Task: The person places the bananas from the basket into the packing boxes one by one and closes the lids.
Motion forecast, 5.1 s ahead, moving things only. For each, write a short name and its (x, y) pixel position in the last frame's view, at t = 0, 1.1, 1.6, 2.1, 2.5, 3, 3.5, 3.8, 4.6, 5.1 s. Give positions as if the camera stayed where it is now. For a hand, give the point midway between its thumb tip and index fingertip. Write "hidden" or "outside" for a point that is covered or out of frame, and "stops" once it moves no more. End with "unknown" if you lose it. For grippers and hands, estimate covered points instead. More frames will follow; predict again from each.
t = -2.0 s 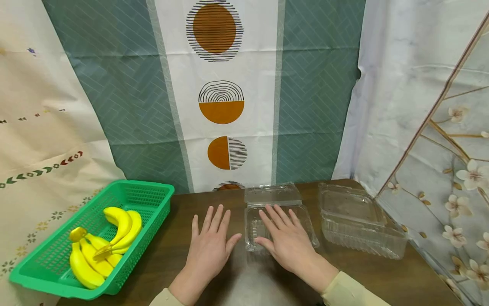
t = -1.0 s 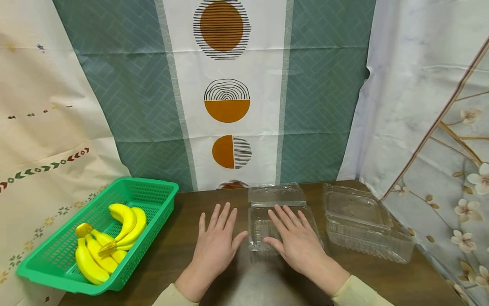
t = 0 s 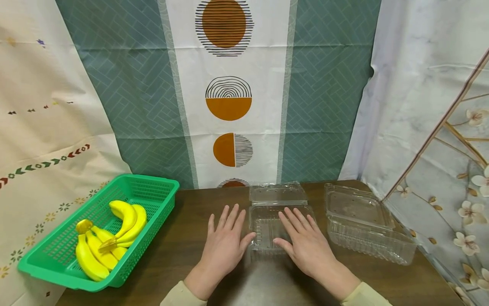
clear plastic clamshell box: (280, 216) (280, 216) (280, 216) (280, 216) (280, 218) (277, 217) (273, 217) (271, 217) (263, 218) (256, 219)
right hand: (275, 227) (284, 231) (286, 233) stops

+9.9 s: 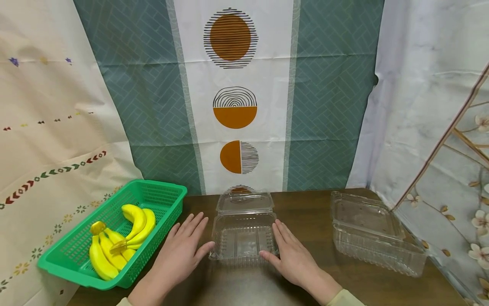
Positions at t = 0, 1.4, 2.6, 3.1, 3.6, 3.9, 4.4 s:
left hand: (208, 232) (171, 216) (141, 215) (137, 218) (140, 221) (141, 223) (142, 225)

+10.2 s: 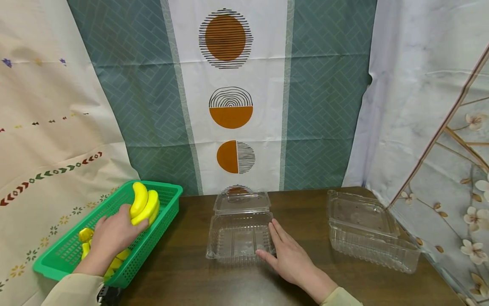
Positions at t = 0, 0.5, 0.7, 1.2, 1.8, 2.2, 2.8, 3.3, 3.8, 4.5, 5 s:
bunch of yellow bananas: (143, 207) (147, 201) (149, 199) (154, 197) (163, 195) (169, 196) (178, 195) (186, 195) (195, 196) (209, 201) (219, 206)
left hand: (133, 215) (138, 212) (139, 210) (146, 208) (155, 207) (162, 208) (171, 207) (178, 207) (187, 208) (200, 213) (210, 217)

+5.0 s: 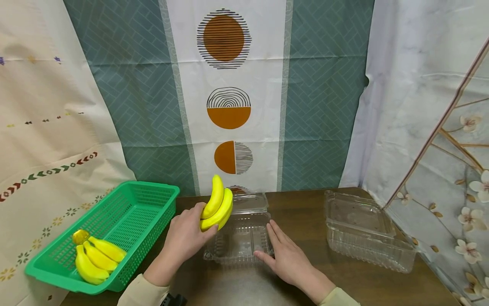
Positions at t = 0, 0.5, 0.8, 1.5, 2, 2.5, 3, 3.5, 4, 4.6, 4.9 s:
bunch of yellow bananas: (217, 207) (229, 208) (236, 212) (241, 222) (244, 228) (245, 231) (245, 233) (246, 235) (245, 235) stops
left hand: (208, 218) (221, 220) (227, 224) (233, 233) (235, 238) stops

